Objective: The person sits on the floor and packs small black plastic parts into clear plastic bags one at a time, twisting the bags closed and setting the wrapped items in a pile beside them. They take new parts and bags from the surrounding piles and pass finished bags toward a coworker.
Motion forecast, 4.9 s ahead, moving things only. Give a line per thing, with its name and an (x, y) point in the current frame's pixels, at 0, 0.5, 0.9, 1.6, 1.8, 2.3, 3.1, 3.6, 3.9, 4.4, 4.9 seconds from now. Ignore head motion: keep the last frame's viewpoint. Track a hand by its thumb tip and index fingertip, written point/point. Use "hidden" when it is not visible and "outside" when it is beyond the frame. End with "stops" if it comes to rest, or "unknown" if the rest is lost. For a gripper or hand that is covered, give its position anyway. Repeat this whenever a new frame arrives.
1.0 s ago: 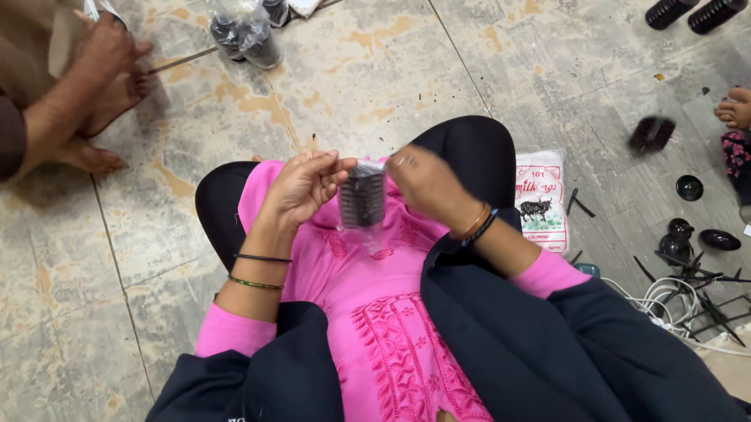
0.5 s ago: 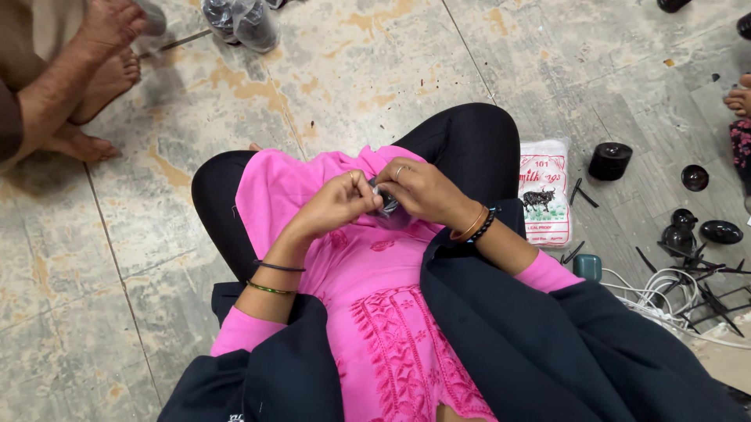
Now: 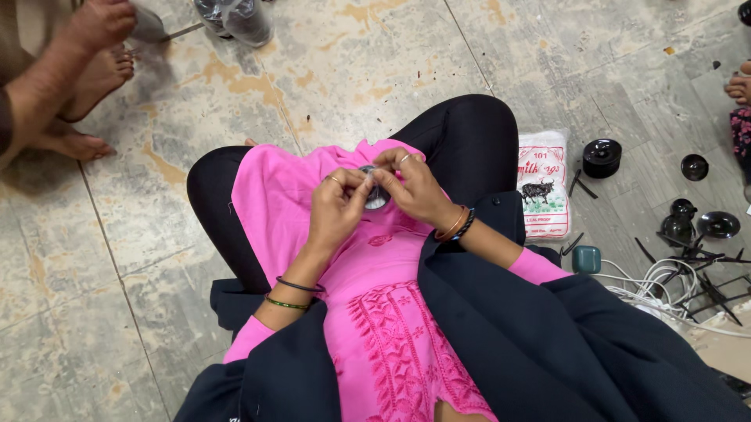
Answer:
clear bag of black ribbed parts: (374, 191) (372, 184) (373, 211) (356, 187) (355, 183) (355, 188) (365, 206) (366, 202) (364, 204) stops
left hand: (367, 179)/(360, 185) (363, 185)/(357, 188) (361, 197)/(358, 195) (347, 189)/(341, 193) (343, 192)/(336, 196) (340, 195)/(334, 192) (369, 194)/(371, 187) (365, 189)/(365, 185) (365, 193)/(362, 189) (361, 191)/(358, 191) (359, 192)/(356, 190)
right hand: (377, 175)/(378, 162) (375, 189)/(377, 185) (371, 197)/(370, 191) (358, 192)/(362, 186) (364, 184)/(370, 178) (364, 189)/(370, 183) (373, 188)/(376, 187) (372, 191)/(367, 185) (371, 194)/(365, 188) (365, 193)/(373, 190) (367, 196)/(364, 191)

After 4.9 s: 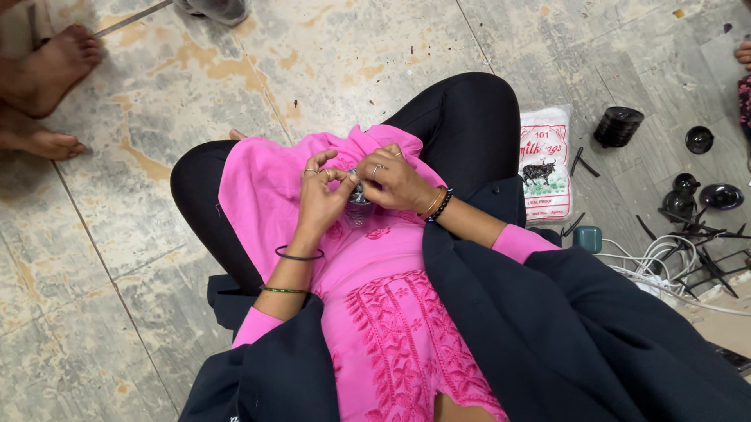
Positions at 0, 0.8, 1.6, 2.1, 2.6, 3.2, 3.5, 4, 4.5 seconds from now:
clear bag of black ribbed parts: (358, 197) (358, 193) (365, 190) (364, 192) (360, 171) hidden hidden hidden hidden
small clear bag of black parts: outside outside outside outside outside outside outside (290, 66) (341, 116)
wide clear bag of black parts: (219, 8) (219, 8) (219, 8) (219, 8) (219, 8) (219, 8) (219, 8) (317, 71) (367, 120)
clear bag of black round parts: outside outside outside outside outside outside outside (310, 42) (377, 83)
left hand: (353, 179)/(350, 177) (346, 170)/(350, 167) (358, 172)/(356, 169) (358, 169)/(359, 169) (338, 154)/(332, 154) (164, 26)/(190, 46) outside/(164, 3) (283, 29)/(294, 45) (314, 73)/(310, 85)
right hand: (362, 184)/(359, 179) (358, 168)/(359, 163) (362, 171)/(374, 172) (366, 170)/(369, 168) (368, 141)/(371, 143) outside outside (296, 48)/(298, 19) (359, 90)/(377, 65)

